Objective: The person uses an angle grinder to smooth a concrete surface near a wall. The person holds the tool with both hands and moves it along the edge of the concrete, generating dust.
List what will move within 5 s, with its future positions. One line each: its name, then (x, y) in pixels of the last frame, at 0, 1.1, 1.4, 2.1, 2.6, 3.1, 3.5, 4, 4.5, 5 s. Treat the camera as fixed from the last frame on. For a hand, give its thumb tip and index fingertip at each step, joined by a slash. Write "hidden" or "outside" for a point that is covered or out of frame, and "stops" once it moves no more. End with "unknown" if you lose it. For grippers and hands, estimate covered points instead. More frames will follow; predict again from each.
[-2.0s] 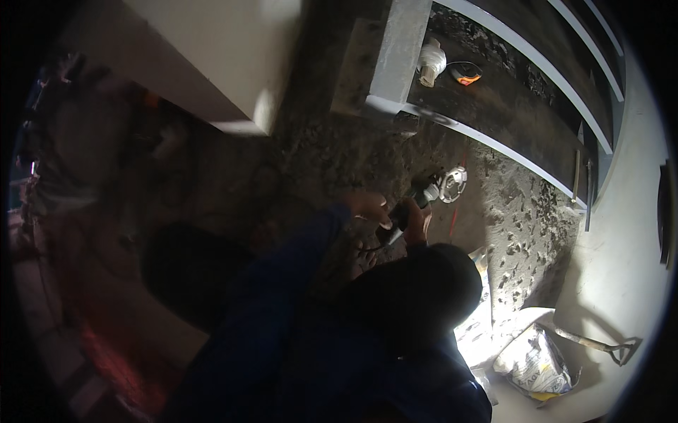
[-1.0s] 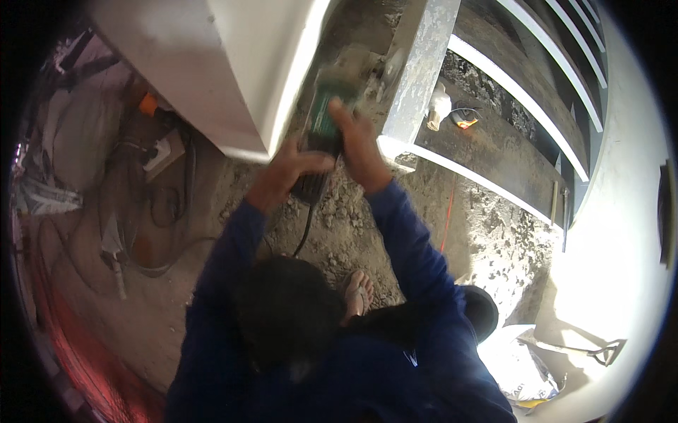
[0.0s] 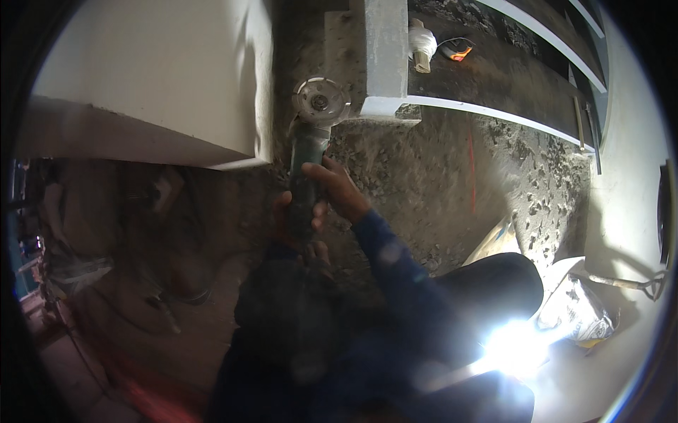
green angle grinder: (309, 151) (333, 166) (330, 165) (301, 158) (296, 136) (298, 127) (297, 126) (299, 124) (304, 120) (304, 111)
left hand: (286, 192)/(322, 193) (338, 209)/(342, 207) (333, 208)/(336, 199) (318, 199)/(304, 177) (320, 171)/(294, 158) (319, 159)/(293, 147) (317, 159)/(287, 141) (320, 159)/(293, 146) (322, 149)/(295, 138) (321, 141)/(293, 129)
right hand: (310, 169)/(301, 165) (359, 149)/(329, 156) (354, 153)/(320, 166) (299, 173)/(292, 178) (286, 150)/(290, 152) (284, 138)/(292, 148) (284, 139)/(294, 145) (286, 136)/(298, 142) (291, 130)/(300, 136) (289, 120)/(298, 128)

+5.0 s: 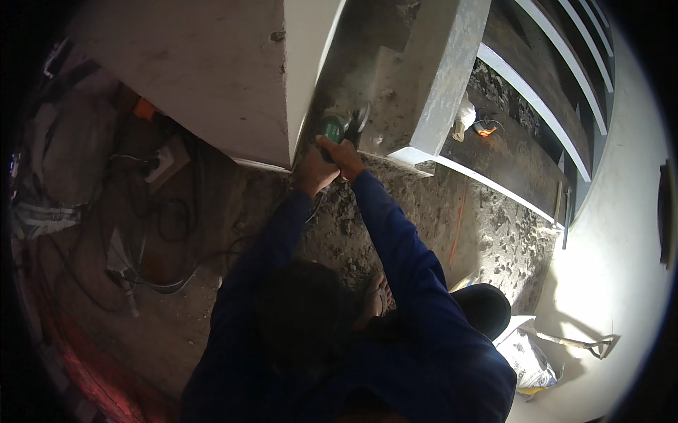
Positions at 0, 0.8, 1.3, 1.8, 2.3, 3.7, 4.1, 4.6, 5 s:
green angle grinder: (334, 132) (325, 153) (333, 139) (336, 124) (340, 117) (330, 142) (327, 161) (335, 132) (329, 133)
left hand: (341, 166)/(315, 145) (332, 191)/(309, 170) (340, 173)/(316, 152) (344, 158)/(319, 143) (346, 144)/(326, 135) (339, 176)/(315, 156) (340, 196)/(314, 175) (349, 170)/(323, 152) (345, 168)/(317, 148)
right hand: (319, 137)/(321, 147) (309, 168)/(316, 169) (318, 145)/(323, 151) (324, 130)/(326, 142) (326, 122)/(328, 132) (316, 147)/(318, 155) (314, 166)/(316, 175) (320, 141)/(326, 149) (312, 143)/(316, 145)

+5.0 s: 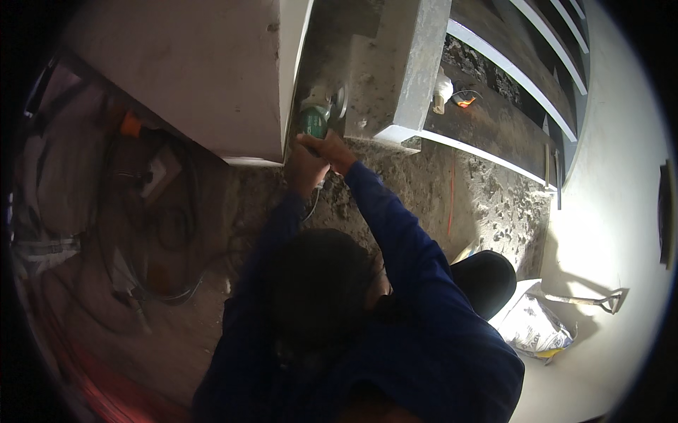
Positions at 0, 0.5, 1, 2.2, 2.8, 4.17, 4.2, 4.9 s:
green angle grinder: (314, 124) (318, 110) (321, 97) (321, 67) (324, 57) (325, 63) (324, 64) (321, 87)
left hand: (334, 155)/(304, 141) (335, 141)/(312, 129) (335, 125)/(313, 115) (334, 85)/(317, 79) (336, 79)/(315, 71) (334, 87)/(316, 80) (334, 87)/(315, 81) (326, 116)/(306, 104)
right hand: (299, 136)/(303, 137) (307, 125)/(315, 124) (311, 104)/(314, 109) (310, 73)/(311, 77) (315, 59)/(320, 68) (314, 67)/(316, 74) (314, 67)/(316, 75) (310, 95)/(311, 100)

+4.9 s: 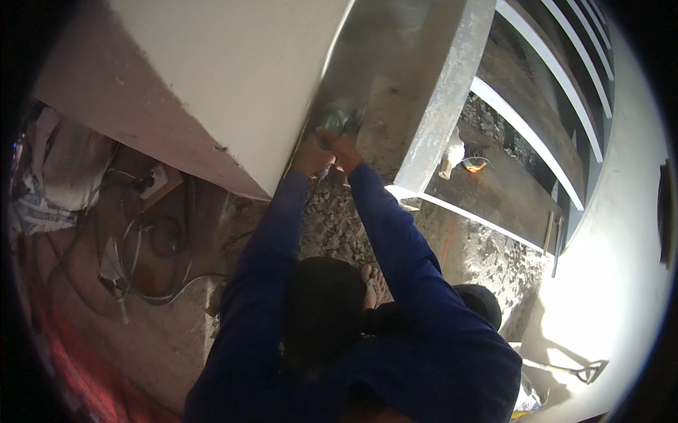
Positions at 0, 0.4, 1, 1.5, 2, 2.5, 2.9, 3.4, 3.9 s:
green angle grinder: (334, 125) (336, 119) (341, 99) (342, 94) (338, 108) (332, 129) (337, 115) (329, 136) (325, 153)
left hand: (333, 156)/(317, 138) (338, 147)/(330, 136) (344, 125)/(336, 120) (346, 121)/(328, 110) (340, 138)/(327, 125) (334, 160)/(316, 146) (342, 144)/(326, 136) (330, 169)/(316, 151) (330, 185)/(317, 163)
right hand: (321, 132)/(322, 136) (324, 122)/(324, 129) (330, 99)/(329, 108) (330, 94)/(341, 104) (326, 110)/(329, 116) (316, 134)/(323, 142) (324, 117)/(320, 124) (316, 139)/(323, 147) (313, 158)/(317, 164)

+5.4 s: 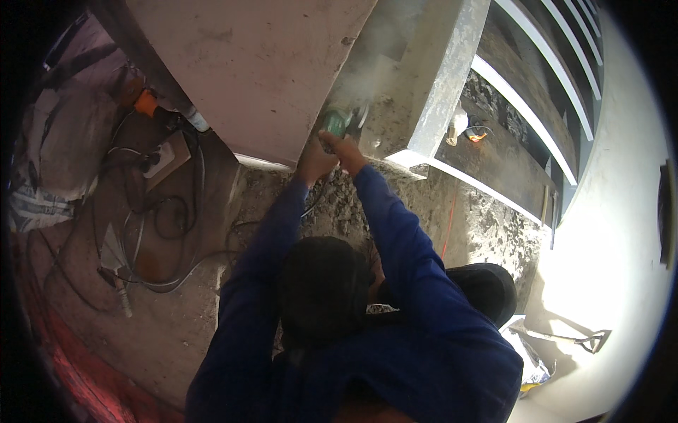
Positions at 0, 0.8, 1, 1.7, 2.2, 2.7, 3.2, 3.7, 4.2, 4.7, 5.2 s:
green angle grinder: (335, 126) (333, 128) (336, 117) (334, 115) (320, 169) (311, 177) (312, 164) (317, 161) (327, 151) (322, 159) (310, 181)
left hand: (336, 156)/(322, 135) (339, 159)/(322, 139) (342, 145)/(325, 129) (350, 148)/(326, 128) (330, 209)/(312, 185) (320, 214)/(305, 190) (321, 206)/(307, 180) (324, 200)/(307, 176) (334, 184)/(318, 165) (326, 193)/(307, 170) (315, 220)/(294, 194)
right hand: (323, 134)/(327, 139) (320, 136)/(327, 139) (325, 121)/(331, 127) (322, 129)/(332, 124) (306, 184)/(322, 176) (297, 191)/(310, 186) (296, 179)/(306, 175) (301, 174)/(309, 170) (312, 161)/(314, 162) (309, 168)/(311, 169) (296, 195)/(302, 193)

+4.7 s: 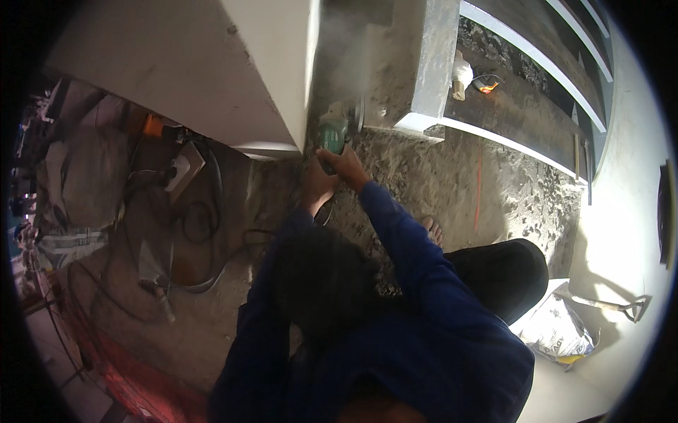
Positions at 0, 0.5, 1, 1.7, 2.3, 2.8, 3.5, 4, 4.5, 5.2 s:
green angle grinder: (332, 139) (324, 162) (332, 133) (332, 127) (325, 161) (328, 130) (335, 120) (338, 120) (340, 106) (340, 113)
left hand: (342, 172)/(320, 152) (337, 200)/(312, 178) (348, 165)/(327, 147) (347, 158)/(323, 139) (338, 201)/(306, 179) (341, 176)/(326, 152) (350, 157)/(320, 140) (356, 157)/(329, 145) (357, 144)/(330, 128) (357, 151)/(334, 141)
right hand: (320, 150)/(324, 151) (310, 179)/(317, 176) (319, 147)/(325, 145) (321, 145)/(329, 140) (310, 172)/(322, 164) (318, 139)/(321, 138) (320, 131)/(324, 133) (325, 132)/(330, 137) (326, 119)/(331, 121) (327, 128)/(331, 132)

